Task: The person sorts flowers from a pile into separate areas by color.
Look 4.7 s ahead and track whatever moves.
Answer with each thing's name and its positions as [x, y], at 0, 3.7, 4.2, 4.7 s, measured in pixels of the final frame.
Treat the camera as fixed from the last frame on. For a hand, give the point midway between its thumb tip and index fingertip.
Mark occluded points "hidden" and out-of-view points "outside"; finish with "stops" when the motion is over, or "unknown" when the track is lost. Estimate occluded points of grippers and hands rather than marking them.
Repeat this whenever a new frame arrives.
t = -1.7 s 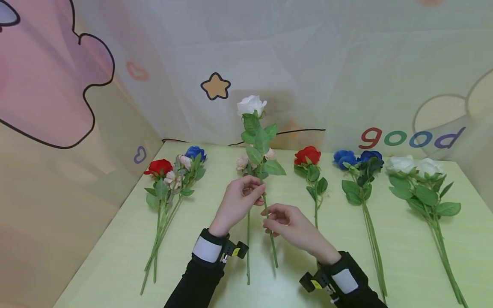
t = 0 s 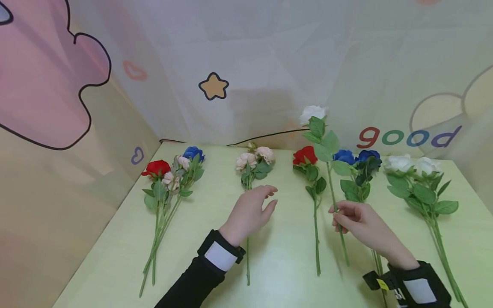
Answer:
white rose: [327, 158] hidden [429, 196] [429, 196]
left hand: [279, 193] [290, 212] [280, 212] [258, 210]

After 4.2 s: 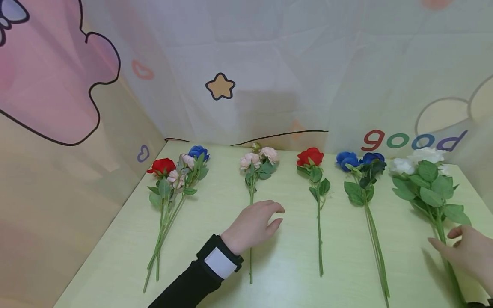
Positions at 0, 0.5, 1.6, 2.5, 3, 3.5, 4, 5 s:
pink flower sprig: [174, 195] [174, 195] [174, 195] [174, 195] [174, 195] [174, 194] [173, 192] [194, 183]
left hand: [284, 212] [262, 209] [182, 205] [182, 213] [179, 211] [175, 218] [174, 219] [195, 201]
right hand: [429, 232] [373, 210] [251, 198] [240, 205] [239, 207] [238, 208] [239, 208] [250, 205]

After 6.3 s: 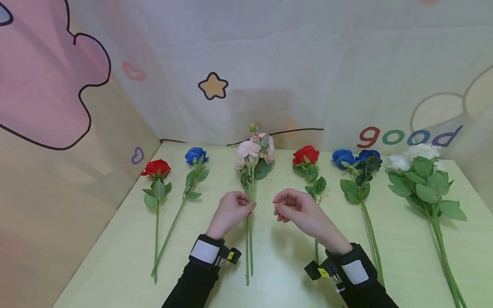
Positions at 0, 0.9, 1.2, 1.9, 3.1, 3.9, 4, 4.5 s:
pink flower sprig: [251, 181] [249, 186] [249, 186] [246, 188] [242, 188] stops
left hand: [257, 201] [252, 199] [254, 207] [248, 213] [245, 192] [217, 195] [212, 196] [178, 204]
right hand: [275, 202] [277, 201] [277, 201] [276, 202] [279, 197] [263, 201] [259, 201] [238, 201]

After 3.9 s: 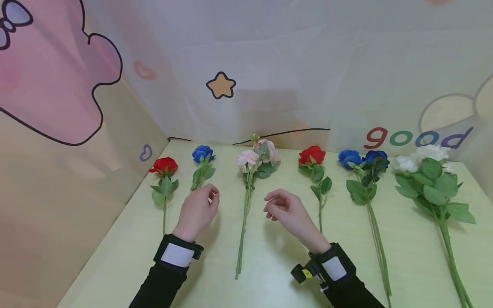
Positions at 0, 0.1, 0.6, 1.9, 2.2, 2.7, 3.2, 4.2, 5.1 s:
red rose: [166, 198] [166, 198] [166, 198] [163, 191] [162, 183] [185, 171] [233, 158] [277, 163] [298, 168]
left hand: [224, 192] [218, 193] [185, 201] [170, 216] [170, 208] [191, 198] [238, 188] [285, 193] [285, 191]
right hand: [269, 199] [265, 199] [244, 199] [228, 210] [232, 210] [250, 205] [284, 201] [285, 216] [301, 218]

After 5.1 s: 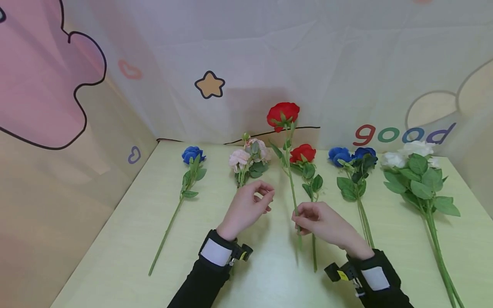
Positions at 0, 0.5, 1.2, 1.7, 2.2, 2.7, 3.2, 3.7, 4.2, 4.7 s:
red rose: [289, 167] [307, 171] [296, 186] stops
left hand: [276, 190] [272, 188] [272, 189] [271, 188] [272, 189] [272, 189] [272, 189] [272, 190] [259, 195] [231, 197]
right hand: [294, 217] [310, 218] [310, 231] [306, 229] [310, 229] [314, 229] [312, 223] [300, 210] [287, 202] [258, 194]

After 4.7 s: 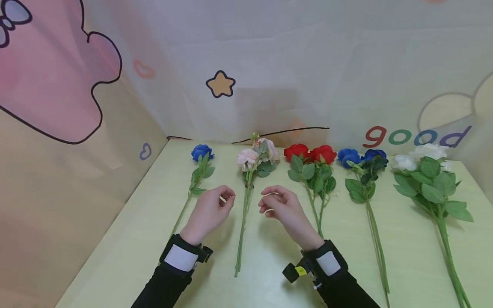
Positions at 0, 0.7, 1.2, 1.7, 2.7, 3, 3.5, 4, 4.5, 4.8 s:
blue rose: [191, 191] [191, 191] [191, 191] [190, 190] [194, 190] [196, 185] [213, 167] [263, 161] [294, 166] [300, 171]
left hand: [239, 195] [193, 203] [188, 211] [189, 211] [196, 214] [198, 210] [216, 197] [261, 193] [290, 199] [297, 204]
right hand: [265, 192] [236, 196] [227, 204] [228, 204] [230, 203] [235, 204] [257, 201] [292, 196] [306, 190] [306, 188]

